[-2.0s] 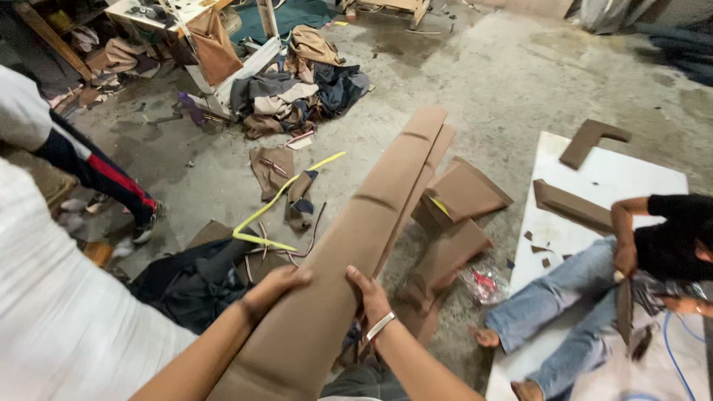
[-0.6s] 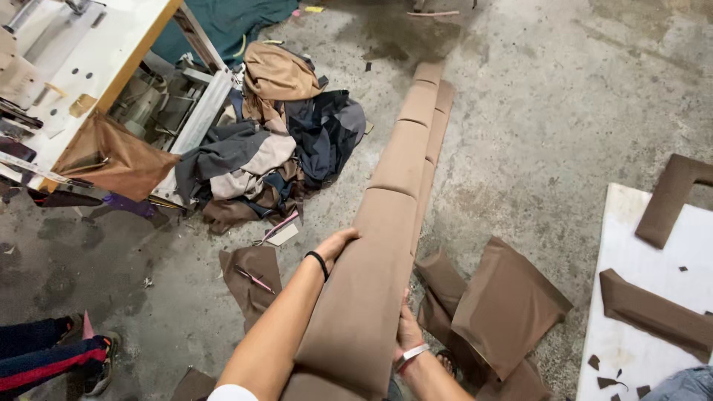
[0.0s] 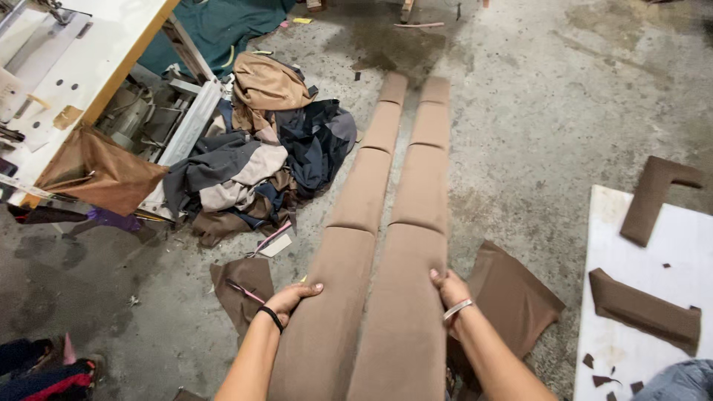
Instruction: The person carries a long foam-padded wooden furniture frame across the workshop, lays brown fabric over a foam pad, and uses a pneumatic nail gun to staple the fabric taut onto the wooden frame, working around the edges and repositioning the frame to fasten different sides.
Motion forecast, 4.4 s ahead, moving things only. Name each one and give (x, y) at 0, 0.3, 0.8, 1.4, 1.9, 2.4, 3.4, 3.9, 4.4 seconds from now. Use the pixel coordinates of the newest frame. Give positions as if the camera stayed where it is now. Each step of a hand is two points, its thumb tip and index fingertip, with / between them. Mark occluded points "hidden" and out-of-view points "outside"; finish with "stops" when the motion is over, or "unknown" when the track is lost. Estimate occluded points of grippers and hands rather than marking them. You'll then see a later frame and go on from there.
long brown padded panel: (343, 243) (337, 230) (322, 238) (358, 193) (358, 193) (358, 193) (358, 193) (358, 193) hidden
long brown padded panel: (414, 245) (393, 243) (379, 249) (381, 208) (381, 208) (381, 208) (381, 208) (381, 208) hidden
plywood board with yellow foam: (481, 296) (481, 296) (481, 296) (481, 296) (481, 296) (474, 286) (440, 268) (432, 247) (579, 400)
brown fabric with navy backing: (510, 299) (510, 299) (510, 299) (510, 299) (510, 299) (513, 328) (473, 325) (457, 324) outside
L-shaped brown fabric-covered panel: (516, 389) (516, 389) (516, 389) (516, 389) (516, 389) outside (500, 396) outside outside
left hand: (319, 285)/(322, 286) (309, 266)/(313, 275) (283, 294)/(291, 301) (287, 305)/(290, 308) (450, 344)/(451, 333) (492, 335)/(463, 321) (443, 332)/(436, 328) (420, 330)/(424, 302) outside
right hand: (430, 271)/(427, 269) (401, 282)/(399, 276) (384, 301)/(385, 291) (394, 319)/(391, 316) outside outside outside outside outside

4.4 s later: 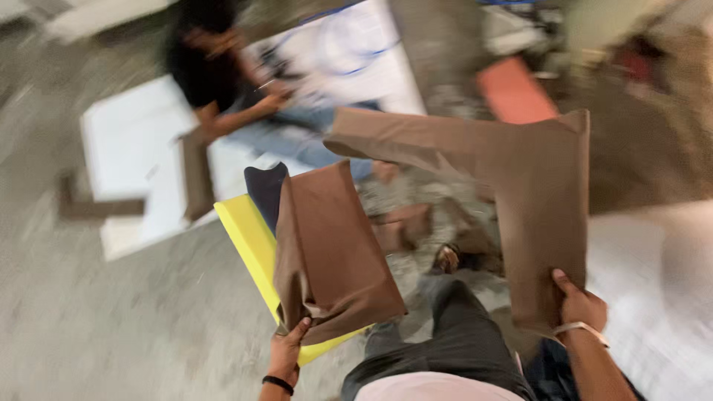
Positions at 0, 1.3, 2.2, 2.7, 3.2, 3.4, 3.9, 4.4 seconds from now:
plywood board with yellow foam: (258, 256) outside outside outside outside outside outside outside
brown fabric with navy backing: (329, 251) outside outside outside outside outside outside outside
L-shaped brown fabric-covered panel: (529, 167) outside outside outside outside outside outside outside
left hand: (308, 320)/(306, 314) outside outside outside outside outside outside outside
right hand: (556, 275)/(570, 292) outside outside outside outside outside outside outside

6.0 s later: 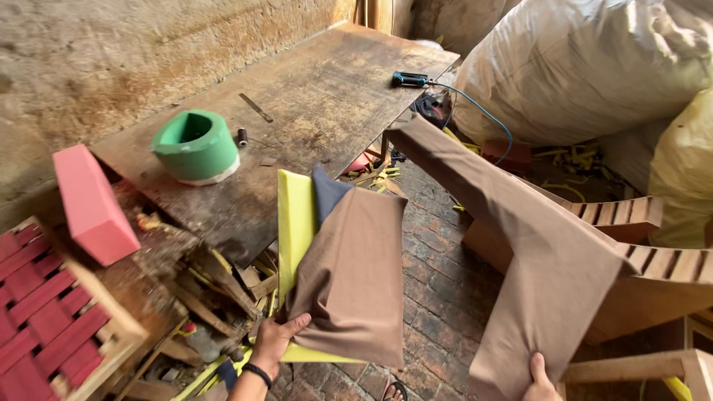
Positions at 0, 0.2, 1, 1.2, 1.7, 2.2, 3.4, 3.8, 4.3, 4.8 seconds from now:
plywood board with yellow foam: (296, 239) (312, 167) (313, 103) (316, 103) (313, 115) (319, 125) (380, 146) stops
brown fabric with navy backing: (351, 273) (361, 195) (346, 107) (341, 103) (339, 114) (350, 114) stops
L-shaped brown fabric-covered panel: (551, 239) (522, 151) (406, 45) (382, 48) (369, 55) stops
left hand: (307, 318)/(305, 319) (324, 244)/(320, 243) (341, 147)/(337, 156) (344, 141)/(340, 150) (346, 152)/(327, 156) (346, 151)/(340, 162) (283, 143)/(285, 155) (274, 150)/(273, 156) (302, 150)/(300, 164) (330, 155)/(332, 161)
right hand: (536, 336)/(538, 362) (518, 243)/(520, 264) (432, 76)/(438, 89) (413, 66)/(413, 77) (378, 107)/(375, 108) (383, 135)/(382, 140) (340, 91)/(339, 91) (346, 93)/(347, 95) (354, 106)/(358, 113) (374, 116)/(380, 124)

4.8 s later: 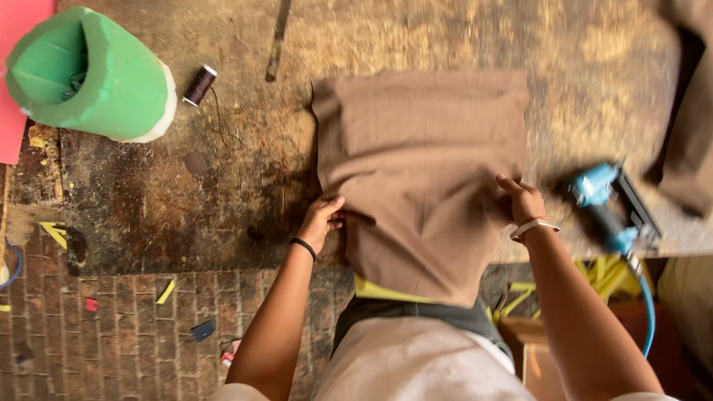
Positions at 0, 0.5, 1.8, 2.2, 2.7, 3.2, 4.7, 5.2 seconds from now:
plywood board with yellow foam: (377, 290) (377, 290) hidden hidden (407, 178) outside (394, 142) (394, 142)
brown fabric with navy backing: (421, 178) (422, 178) (413, 188) (413, 188) (409, 176) (424, 19) (475, 142) (481, 140)
left hand: (339, 197)/(341, 202) (356, 230)/(341, 222) (461, 215)/(461, 189) (373, 162)/(346, 139) (353, 120)/(335, 124) (277, 16)/outside (461, 233)/(464, 201) (466, 218)/(448, 214)
right hand: (502, 177)/(500, 191) (477, 268)/(480, 271) (425, 233)/(435, 209) (442, 200)/(487, 165) (499, 110)/(484, 127) outside (453, 217)/(450, 222) (564, 230)/(604, 207)

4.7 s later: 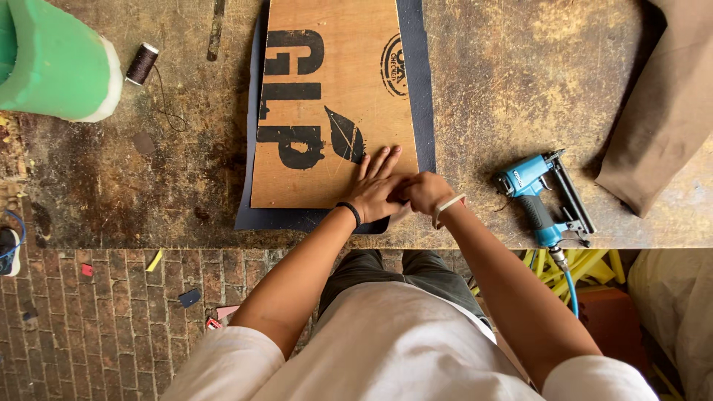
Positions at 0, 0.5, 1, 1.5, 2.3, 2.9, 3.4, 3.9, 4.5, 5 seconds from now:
plywood board with yellow foam: (332, 102) (332, 102) (332, 102) (332, 102) (332, 102) (332, 102) (332, 102) (332, 102) (367, 141) (394, 139)
brown fabric with navy backing: (419, 117) (424, 114) (423, 112) (421, 96) (405, 123) (398, 138) (408, 134) (409, 130) (446, 95) (459, 69)
blue pneumatic staple gun: (544, 198) (542, 196) (439, 223) (417, 220) (210, 187) (216, 189) (204, 238) (228, 250) (312, 145) (342, 112)
left hand: (406, 207)/(413, 176) (414, 192)/(396, 188) (409, 185)/(397, 181) (361, 182)/(364, 176) (259, 218)/(267, 218) (271, 209)/(272, 216) (292, 198)/(288, 191) (294, 188)/(291, 180) (327, 166)/(312, 168) (283, 108)/(271, 104)
right hand: (402, 192)/(401, 196) (508, 207)/(546, 185) (447, 241)/(460, 234) (432, 227)/(444, 229) (319, 190)/(336, 187) (322, 194)/(340, 189) (307, 245)/(324, 243) (310, 257)/(330, 260) (380, 182)/(403, 154) (393, 173)/(398, 139)

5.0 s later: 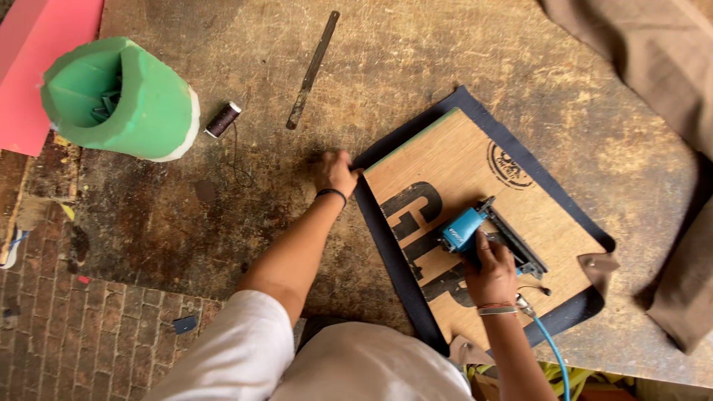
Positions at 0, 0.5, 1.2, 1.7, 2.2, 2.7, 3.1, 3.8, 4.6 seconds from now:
plywood board with yellow foam: (474, 228) (481, 228) (436, 233) stops
brown fabric with navy backing: (540, 173) (552, 181) (456, 152) (463, 154) (465, 153) (463, 155) (463, 150) (465, 144) (455, 144)
blue pneumatic staple gun: (485, 236) (495, 244) (449, 232) (447, 180) (449, 182) (382, 161) (418, 191) (389, 226) (363, 221)
left hand: (356, 170)/(345, 164) (370, 163)/(375, 164) (340, 206)/(326, 217) (353, 140)/(346, 152) (369, 170)/(367, 172) (376, 195)/(376, 179) (330, 225)/(324, 208) (338, 244)/(329, 255) (341, 227)/(338, 241)
right hand: (465, 258)/(477, 229) (474, 267)/(488, 237) (440, 259)/(443, 220) (447, 198)/(465, 200) (451, 200)/(468, 201) (383, 180)/(404, 176) (409, 207)/(428, 206) (386, 244)/(403, 241) (358, 240)/(378, 237)

